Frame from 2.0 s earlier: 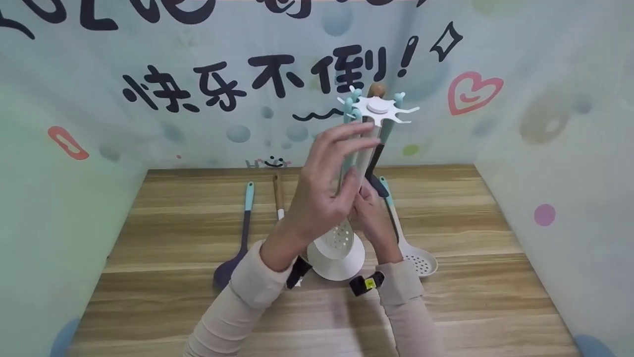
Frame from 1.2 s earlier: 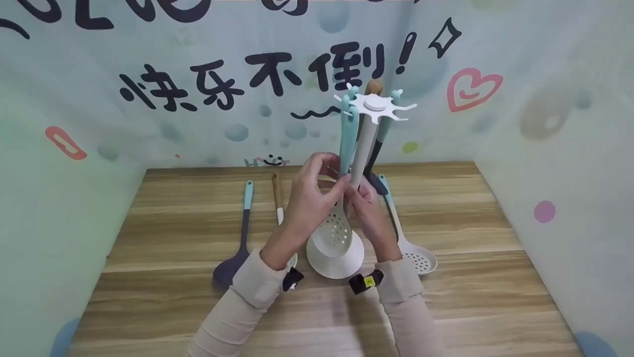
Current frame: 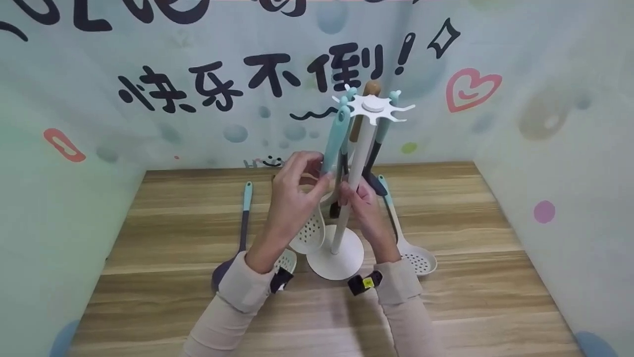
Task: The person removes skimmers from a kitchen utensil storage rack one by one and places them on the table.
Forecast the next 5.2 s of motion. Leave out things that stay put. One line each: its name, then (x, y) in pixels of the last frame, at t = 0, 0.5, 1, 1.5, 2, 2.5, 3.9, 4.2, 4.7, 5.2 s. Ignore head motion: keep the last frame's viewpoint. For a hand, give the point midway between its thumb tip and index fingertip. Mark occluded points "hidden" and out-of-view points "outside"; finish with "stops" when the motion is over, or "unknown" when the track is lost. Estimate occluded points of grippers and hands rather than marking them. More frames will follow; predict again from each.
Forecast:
white skimmer with teal handle: (322, 186) (298, 184) (261, 195) (225, 205) (201, 214) (203, 229) (212, 235) stops
left hand: (327, 159) (300, 153) (265, 164) (229, 174) (202, 180) (203, 190) (219, 209) (226, 200) (266, 154) (330, 139)

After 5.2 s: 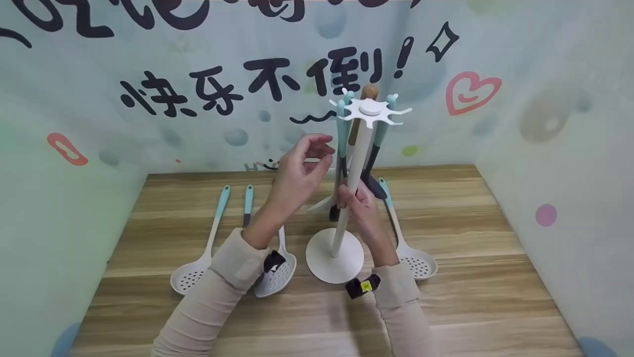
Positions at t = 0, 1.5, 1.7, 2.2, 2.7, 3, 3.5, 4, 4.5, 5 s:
dark skimmer with teal handle: (341, 164) (340, 159) (337, 164) (335, 166) (332, 168) (330, 167) (316, 166) (298, 199) (262, 198) (211, 195)
left hand: (328, 143) (343, 139) (341, 139) (336, 140) (333, 140) (327, 139) (315, 138) (298, 169) (254, 164) (201, 163)

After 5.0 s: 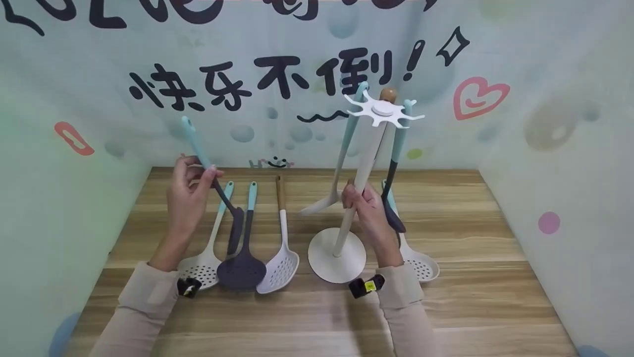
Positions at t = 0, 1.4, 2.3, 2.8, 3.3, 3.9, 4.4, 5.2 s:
dark skimmer with teal handle: (219, 190) (150, 215) (169, 222) (181, 230) (179, 232) (176, 236) stops
left hand: (210, 158) (148, 172) (176, 193) (189, 211) unknown

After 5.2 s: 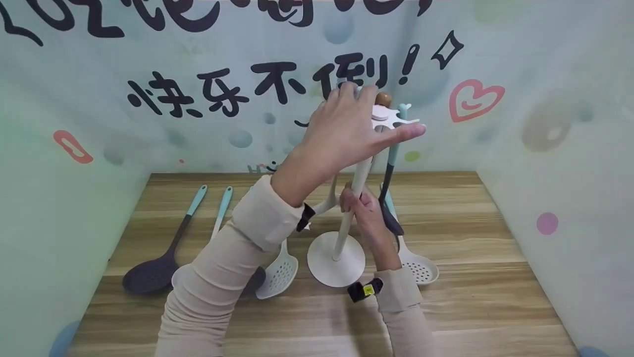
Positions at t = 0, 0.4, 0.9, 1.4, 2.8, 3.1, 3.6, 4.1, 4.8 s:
dark skimmer with teal handle: (388, 177) (388, 177) (388, 177) (388, 177) (388, 177) (388, 177) (383, 204) (382, 206) (385, 210)
left hand: (397, 104) (396, 109) (387, 107) (359, 92) (377, 142) stops
right hand: (345, 190) (344, 190) (343, 189) (343, 186) (352, 204) (384, 215) (388, 194) (383, 196) (390, 200)

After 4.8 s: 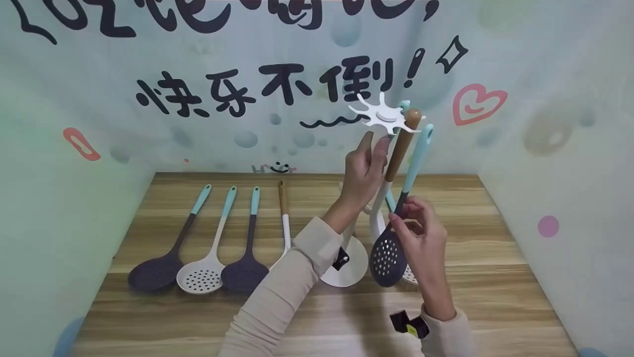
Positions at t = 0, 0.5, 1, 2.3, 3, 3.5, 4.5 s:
dark skimmer with teal handle: (400, 206) (436, 211) (469, 210) (440, 230) (430, 234) (430, 236) hidden
right hand: (396, 201) (432, 203) (466, 199) (437, 216) (425, 224) (419, 201) (386, 176)

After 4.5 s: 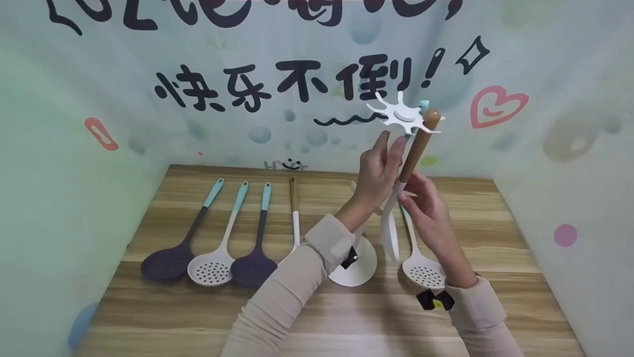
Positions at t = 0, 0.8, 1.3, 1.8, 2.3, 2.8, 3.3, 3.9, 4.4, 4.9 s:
white skimmer with wooden handle: (401, 185) (403, 201) (405, 209) (422, 214) (465, 210) (526, 205) (555, 223) (537, 228) (515, 232) (487, 241)
right hand: (401, 176) (398, 193) (400, 199) (417, 205) (464, 199) (523, 191) (550, 207) (537, 213) (513, 228) (483, 236)

